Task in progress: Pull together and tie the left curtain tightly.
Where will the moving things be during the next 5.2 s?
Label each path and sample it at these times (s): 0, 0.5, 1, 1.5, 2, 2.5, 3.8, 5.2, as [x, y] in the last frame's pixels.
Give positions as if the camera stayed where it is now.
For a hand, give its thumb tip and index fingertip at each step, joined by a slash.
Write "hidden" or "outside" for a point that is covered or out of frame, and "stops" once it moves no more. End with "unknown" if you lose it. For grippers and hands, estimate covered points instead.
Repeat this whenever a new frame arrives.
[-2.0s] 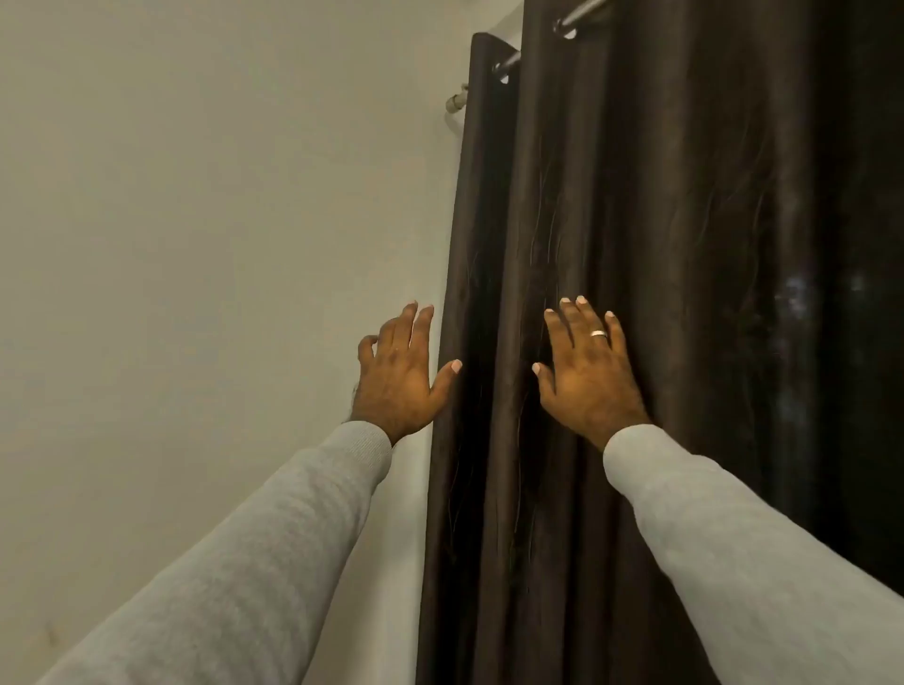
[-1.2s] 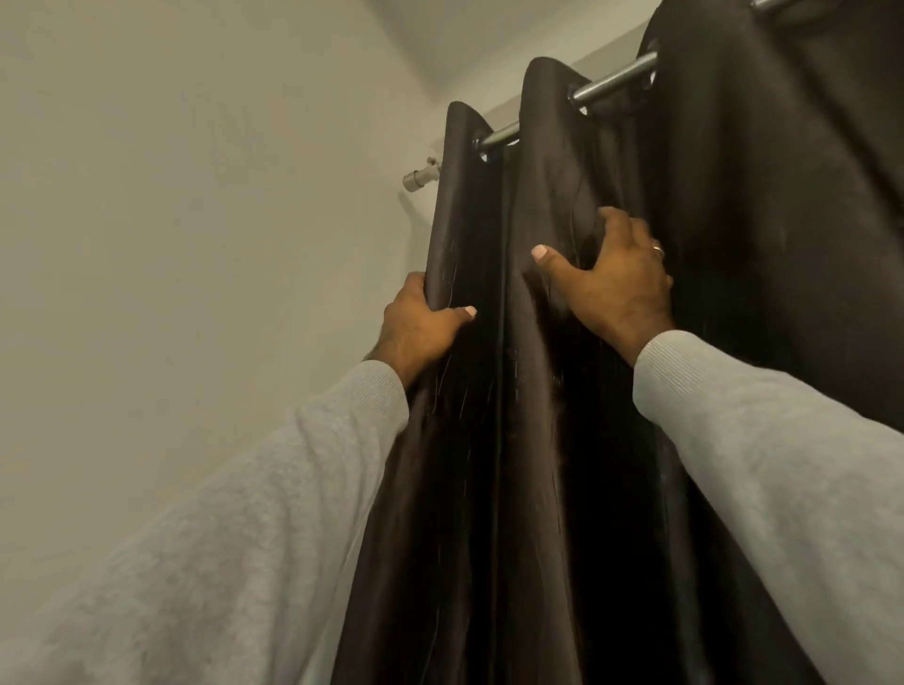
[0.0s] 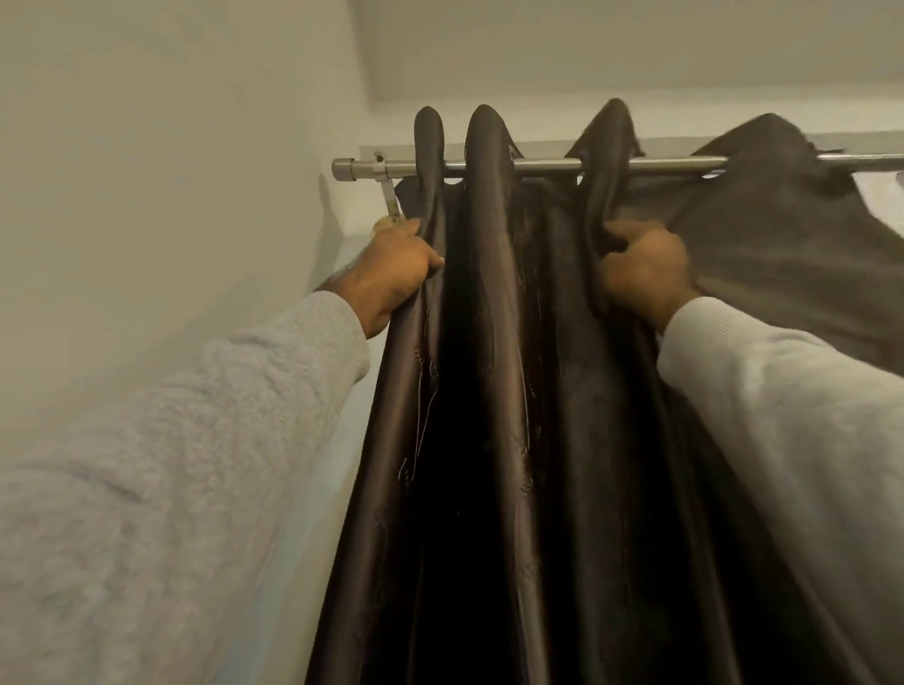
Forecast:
dark brown eyelet curtain: [544, 395] [547, 401] [528, 414] [522, 383] [493, 382] [497, 425] outside outside
left hand: [444, 259]/[444, 236] [458, 209]/[452, 222] [496, 230]/[518, 229] [453, 120]/[481, 174] [434, 135]/[481, 195] [391, 193]/[471, 259] outside unknown
right hand: [605, 264]/[601, 233] [650, 207]/[691, 173] [552, 256]/[515, 235] [586, 126]/[527, 168] [583, 168]/[520, 198] [593, 225]/[508, 266] outside unknown

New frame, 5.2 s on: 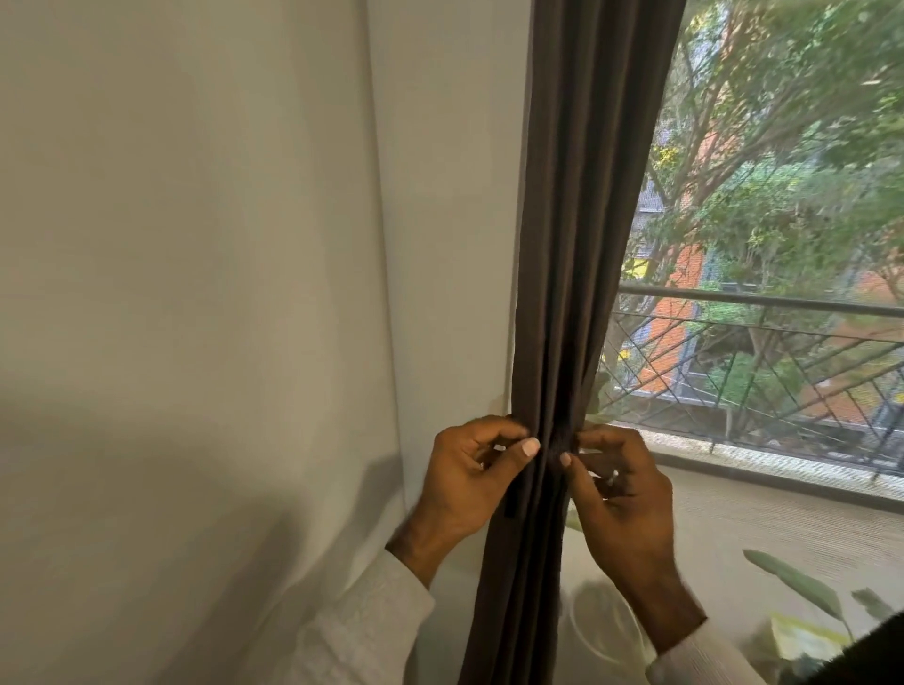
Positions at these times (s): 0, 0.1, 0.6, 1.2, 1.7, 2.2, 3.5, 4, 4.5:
dark brown eyelet curtain: [568, 311] [569, 310] [574, 314] [565, 322] [570, 324] [568, 331] [557, 329] stops
left hand: [534, 438]/[535, 431] [534, 444]/[534, 430] [539, 460]/[543, 446] [560, 463]/[547, 439] [541, 464]/[529, 448] [553, 490]/[542, 467] [538, 478]/[532, 474] [528, 472]/[515, 468] [515, 465]/[518, 445]
right hand: [567, 458]/[575, 446] [579, 456]/[576, 453] [572, 476]/[567, 468] [560, 497]/[583, 470] [550, 503]/[550, 494] [542, 516]/[545, 513] [559, 512]/[555, 499] [578, 483]/[585, 454] [568, 510]/[571, 479]

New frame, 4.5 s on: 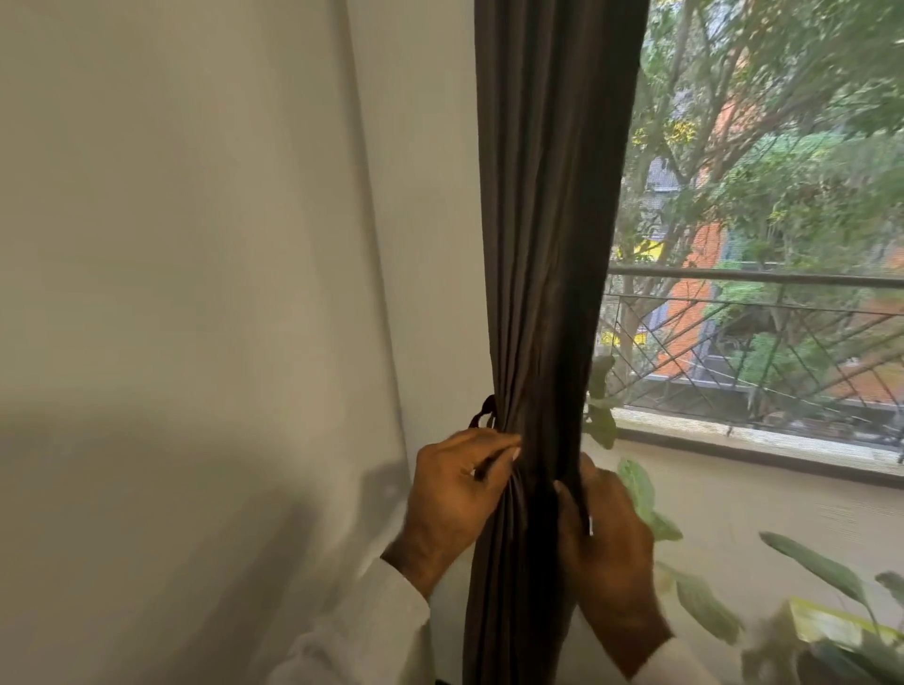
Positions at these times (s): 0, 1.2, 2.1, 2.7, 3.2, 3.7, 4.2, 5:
dark brown eyelet curtain: [544, 311] [551, 298] [530, 330] [527, 331] [510, 337] [510, 326] [503, 323] [506, 313]
left hand: [510, 450]/[513, 430] [532, 455]/[523, 442] [534, 483]/[516, 453] [499, 473]/[494, 468] [469, 454]/[475, 444] [479, 444]/[474, 441] [462, 441]/[448, 440] [468, 438]/[457, 439]
right hand: [565, 494]/[568, 463] [581, 472]/[597, 431] [534, 549]/[521, 496] [540, 473]/[550, 436] [510, 509]/[511, 483] [515, 517]/[491, 477] [537, 471]/[536, 467] [517, 475]/[512, 468]

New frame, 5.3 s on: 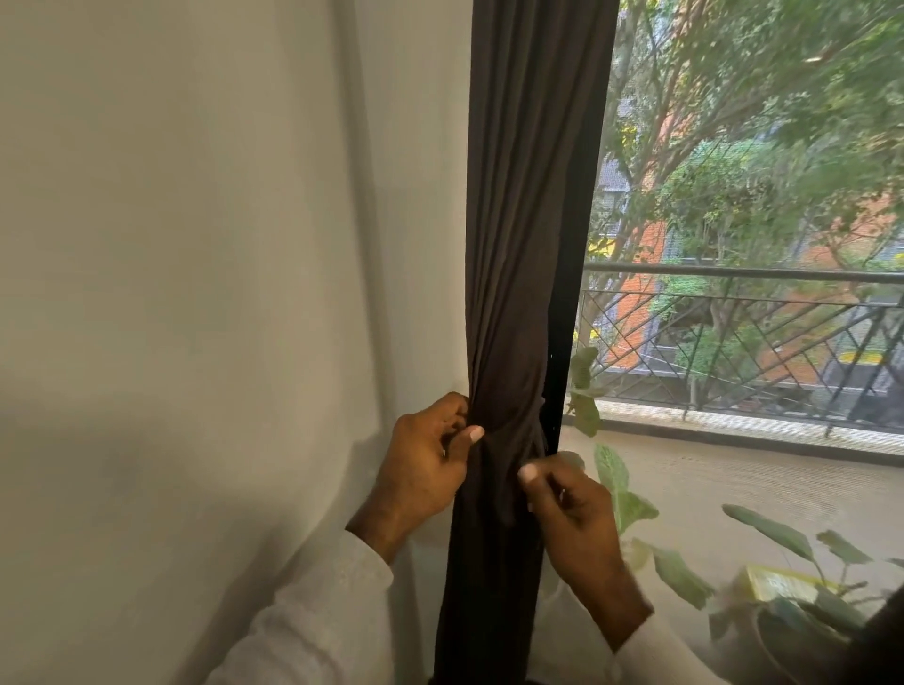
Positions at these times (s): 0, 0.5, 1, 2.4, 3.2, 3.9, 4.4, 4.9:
dark brown eyelet curtain: [514, 311] [514, 311] [540, 314] [569, 301] [562, 295] [552, 294] [535, 290] [559, 288]
brown fabric curtain tie: [577, 427] [577, 427] [554, 447] [599, 424] [569, 452] [579, 437] [554, 429] [557, 422]
left hand: [479, 423]/[471, 433] [471, 420]/[461, 426] [507, 442]/[512, 446] [522, 455]/[517, 444] [540, 442]/[544, 440] [539, 427]/[537, 437] [531, 406]/[539, 398] [543, 440]/[539, 398]
right hand: [529, 469]/[520, 472] [557, 469]/[555, 457] [541, 479]/[533, 461] [564, 452]/[582, 439] [573, 455]/[574, 435] [554, 461]/[555, 466] [547, 457]/[598, 382] [564, 437]/[579, 441]

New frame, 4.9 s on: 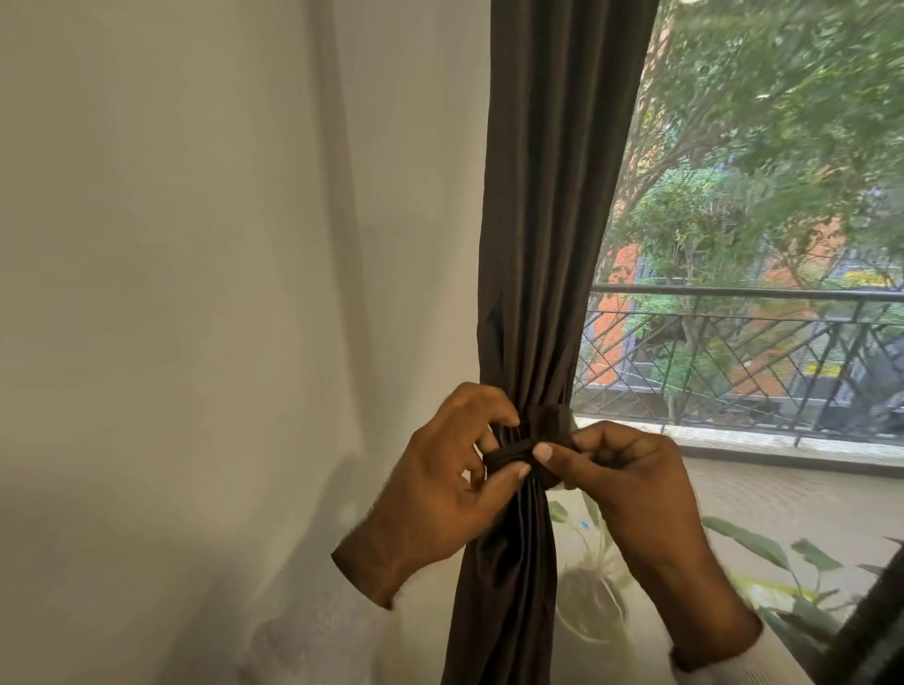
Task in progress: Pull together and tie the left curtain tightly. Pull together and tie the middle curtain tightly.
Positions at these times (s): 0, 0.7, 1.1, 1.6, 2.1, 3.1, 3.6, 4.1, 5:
dark brown eyelet curtain: [534, 311] [551, 315] [545, 314] [533, 319] [526, 323] [531, 332] hidden hidden hidden
dark brown eyelet curtain: [872, 633] [872, 633] [872, 633] [872, 633] [872, 633] [872, 633] [872, 633] [872, 633] outside
brown fabric curtain tie: [534, 442] [534, 468] [537, 458] [532, 451] [527, 453] [530, 436] [541, 397] [541, 397] hidden
left hand: [523, 460]/[518, 418] [538, 509]/[530, 479] [518, 456]/[518, 436] [506, 461]/[497, 441] [493, 477]/[481, 468] [501, 458]/[493, 459] [653, 439]/[639, 449] outside outside
right hand: [543, 457]/[558, 460] [551, 453]/[558, 460] [552, 435]/[552, 457] [559, 434]/[552, 444] [582, 408]/[576, 414] [584, 411]/[586, 416] [702, 409]/[707, 423] outside outside

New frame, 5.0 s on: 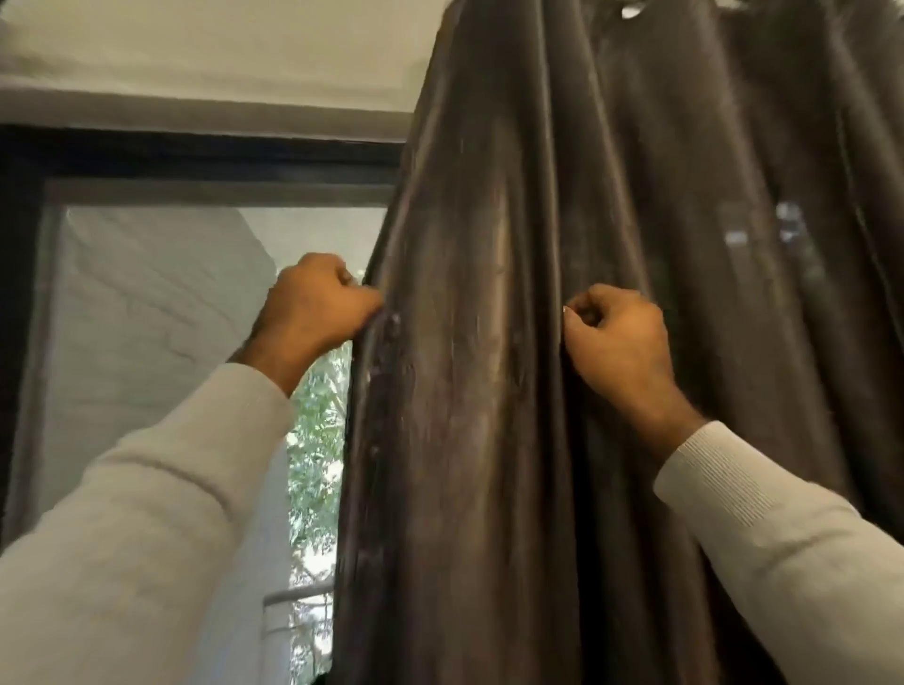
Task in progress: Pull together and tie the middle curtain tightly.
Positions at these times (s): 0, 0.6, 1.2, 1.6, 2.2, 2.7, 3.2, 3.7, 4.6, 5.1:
dark brown eyelet curtain: [593, 353] [552, 218] [527, 230] [553, 219] [518, 225] [456, 226] [426, 234] [410, 236] [412, 248] hidden
left hand: [379, 300]/[356, 308] [352, 138]/[331, 140] [350, 75]/[343, 89] [447, 75]/[401, 93] [367, 55]/[367, 73] [360, 72]/[373, 58] [349, 51]/[327, 34] outside/[330, 10] [308, 3]/[345, 30] unknown
right hand: [563, 306]/[567, 324] [523, 125]/[563, 105] [426, 117]/[402, 91] [551, 101]/[600, 88] [522, 41]/[542, 28] [441, 74]/[417, 59] [493, 49]/[514, 34] [498, 3]/[478, 26] unknown

